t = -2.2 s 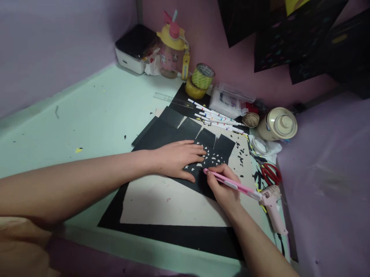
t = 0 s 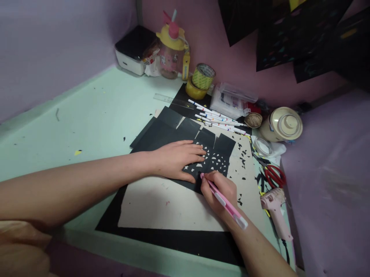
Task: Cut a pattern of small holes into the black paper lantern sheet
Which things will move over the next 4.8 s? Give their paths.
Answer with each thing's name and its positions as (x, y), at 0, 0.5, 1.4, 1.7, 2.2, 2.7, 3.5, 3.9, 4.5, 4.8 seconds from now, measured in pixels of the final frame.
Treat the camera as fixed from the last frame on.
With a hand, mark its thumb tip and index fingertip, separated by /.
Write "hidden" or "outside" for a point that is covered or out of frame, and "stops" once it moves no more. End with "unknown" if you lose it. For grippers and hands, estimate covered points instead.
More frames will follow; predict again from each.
pink pen-style craft knife: (224, 201) (223, 201) (221, 204) (222, 205) (223, 204) (223, 204) (225, 201) (235, 185) (231, 186) (231, 187)
right hand: (205, 179)/(204, 183) (204, 179)/(203, 183) (205, 180)/(204, 188) (204, 180)/(203, 186) (205, 179)/(204, 187) (205, 179)/(204, 186) (205, 180)/(205, 186) (210, 176)/(210, 175) (212, 178)/(209, 180) (211, 179)/(207, 180)

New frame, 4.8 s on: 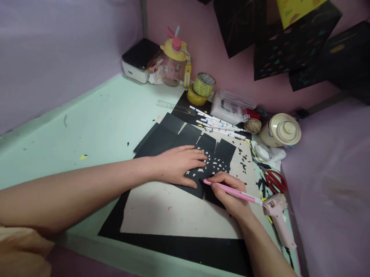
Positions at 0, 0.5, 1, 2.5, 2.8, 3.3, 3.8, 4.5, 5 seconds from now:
black paper lantern sheet: (183, 155) (183, 155) (183, 155) (183, 155) (183, 155) (183, 155) (183, 155) (183, 155) (174, 168)
left hand: (197, 188)/(206, 168) (198, 188)/(207, 168) (197, 188)/(206, 167) (197, 188)/(206, 167) (197, 187)/(206, 167) (198, 187)/(207, 167) (198, 187)/(207, 167) (197, 188)/(207, 167) (202, 190)/(201, 162)

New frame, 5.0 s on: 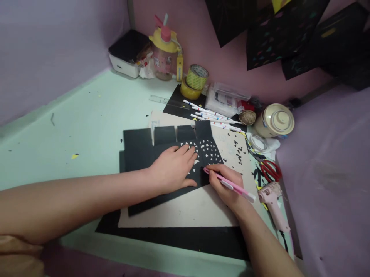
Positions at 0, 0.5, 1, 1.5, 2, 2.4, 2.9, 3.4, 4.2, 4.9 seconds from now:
black paper lantern sheet: (169, 163) (165, 174) (164, 176) (164, 178) (164, 178) (164, 178) (164, 178) (165, 177) (167, 165) (167, 166)
pink pen-style craft knife: (229, 184) (229, 181) (224, 187) (225, 189) (225, 189) (226, 190) (226, 189) (237, 186) (235, 179) (232, 180)
right hand: (211, 172)/(206, 171) (210, 171)/(207, 169) (207, 172)/(205, 171) (209, 172)/(206, 173) (208, 172)/(206, 172) (208, 172)/(206, 173) (209, 172)/(206, 173) (218, 169)/(217, 165) (213, 170)/(213, 174) (210, 171)/(211, 176)

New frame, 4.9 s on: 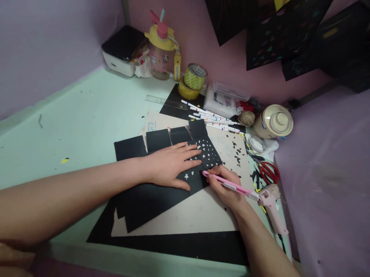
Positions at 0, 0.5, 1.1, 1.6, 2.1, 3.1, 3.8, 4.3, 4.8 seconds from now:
black paper lantern sheet: (164, 170) (164, 170) (164, 170) (164, 170) (164, 170) (182, 201) (192, 202) stops
pink pen-style craft knife: (231, 185) (228, 192) (228, 191) (230, 193) (228, 192) (230, 178) (232, 175) (231, 175) (227, 182)
right hand: (209, 175)/(210, 180) (207, 178)/(209, 183) (209, 178)/(209, 183) (209, 178)/(210, 184) (209, 178)/(209, 185) (210, 171)/(208, 169) (213, 165)/(213, 168) (212, 165)/(212, 168) (210, 166)/(211, 172)

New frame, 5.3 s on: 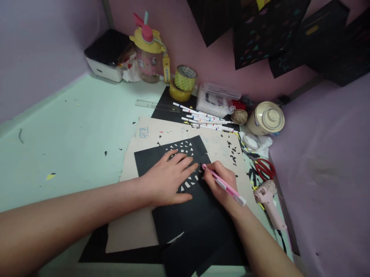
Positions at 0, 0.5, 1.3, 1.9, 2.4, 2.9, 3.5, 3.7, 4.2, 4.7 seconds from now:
black paper lantern sheet: (189, 207) (189, 207) (189, 207) (189, 207) (186, 208) (166, 201) (164, 198) (164, 198) stops
pink pen-style craft knife: (224, 185) (224, 187) (224, 185) (225, 186) (235, 183) (230, 181) (228, 179) (227, 181) (224, 189) (225, 190)
left hand: (192, 195)/(198, 166) (192, 196)/(198, 165) (192, 195)/(198, 165) (192, 195)/(198, 166) (192, 194)/(198, 166) (191, 187)/(191, 169) (190, 187)/(195, 169) stops
right hand: (206, 169)/(205, 173) (207, 170)/(207, 177) (206, 170)/(205, 173) (207, 170)/(206, 174) (214, 167)/(212, 167) (210, 170)/(209, 173) (209, 171)/(207, 174) (208, 171)/(206, 175) (205, 175)/(205, 180) (206, 175)/(206, 180)

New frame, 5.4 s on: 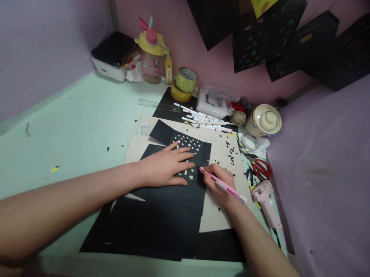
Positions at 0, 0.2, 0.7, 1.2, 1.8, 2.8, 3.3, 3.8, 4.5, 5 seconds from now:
black paper lantern sheet: (160, 192) (163, 193) (194, 197) (199, 200) (202, 199) (202, 196) stops
pink pen-style craft knife: (223, 185) (223, 182) (224, 177) (223, 178) (219, 182) (216, 192) (215, 190) (219, 185) (223, 181) (223, 181)
left hand: (187, 183)/(195, 166) (188, 184)/(195, 165) (190, 192)/(189, 173) (192, 193)/(192, 167) (191, 193)/(189, 174) (192, 187)/(192, 169) stops
right hand: (204, 172)/(204, 177) (204, 171)/(204, 176) (205, 169)/(203, 172) (204, 168)/(204, 171) (202, 169)/(202, 173) (201, 172)/(198, 176) (200, 172)/(198, 175) (202, 171)/(199, 173) stops

